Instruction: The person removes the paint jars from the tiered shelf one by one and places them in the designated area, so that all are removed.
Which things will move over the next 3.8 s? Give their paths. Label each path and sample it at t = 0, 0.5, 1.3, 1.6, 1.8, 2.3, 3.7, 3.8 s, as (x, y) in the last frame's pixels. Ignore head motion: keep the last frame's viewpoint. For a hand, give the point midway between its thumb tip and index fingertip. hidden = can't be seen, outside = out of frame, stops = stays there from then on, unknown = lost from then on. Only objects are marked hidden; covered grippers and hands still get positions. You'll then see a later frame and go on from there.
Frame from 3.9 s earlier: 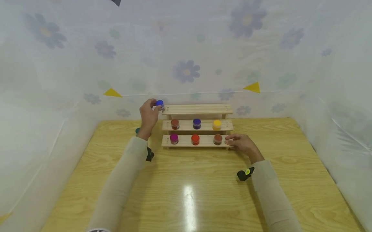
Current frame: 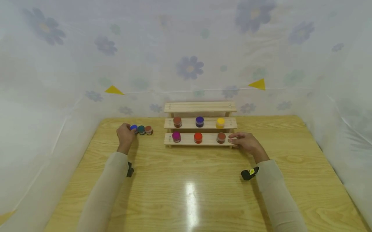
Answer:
left hand: (134, 127) (134, 128) (132, 122) (135, 118) (139, 118) (146, 116) (174, 118) (176, 118)

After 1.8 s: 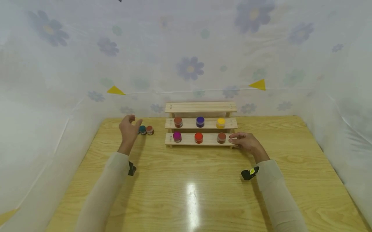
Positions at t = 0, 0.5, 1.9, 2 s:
left hand: (140, 118) (147, 116) (175, 118) (177, 118)

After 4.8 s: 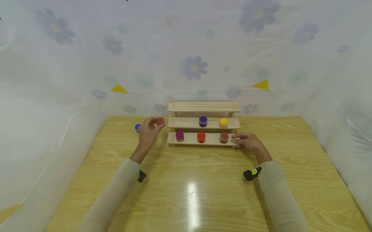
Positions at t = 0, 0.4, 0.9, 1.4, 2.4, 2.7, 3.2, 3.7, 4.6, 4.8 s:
brown paint jar: (160, 122) (156, 124) (152, 126) (149, 129) (150, 133) stops
left hand: (163, 122) (158, 124) (154, 125) (151, 128) (151, 134) (152, 134) (152, 135) (151, 132) (156, 120) (159, 119)

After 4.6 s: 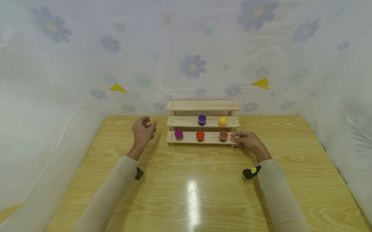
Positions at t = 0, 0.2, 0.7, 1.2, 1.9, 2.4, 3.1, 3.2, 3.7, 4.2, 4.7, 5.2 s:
dark violet paint jar: (202, 120) (202, 120) (202, 120) (202, 120) (202, 120) (202, 120) (202, 120) (202, 120) (202, 120) (202, 118) (199, 117) (191, 115)
left hand: (155, 119) (158, 118) (165, 114) (176, 112) (188, 113) (198, 117) (204, 120) (205, 120) (204, 120) (204, 119) (201, 117) (193, 115)

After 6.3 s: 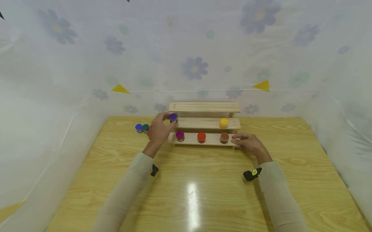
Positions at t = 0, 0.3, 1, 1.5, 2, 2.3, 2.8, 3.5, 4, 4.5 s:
dark violet paint jar: (173, 119) (167, 119) (155, 121) (148, 123) (142, 126) (141, 129) (142, 131) (142, 133) (143, 134) hidden
left hand: (175, 118) (169, 118) (157, 121) (149, 123) (144, 126) (143, 129) (143, 132) (144, 134) (144, 134) (146, 128)

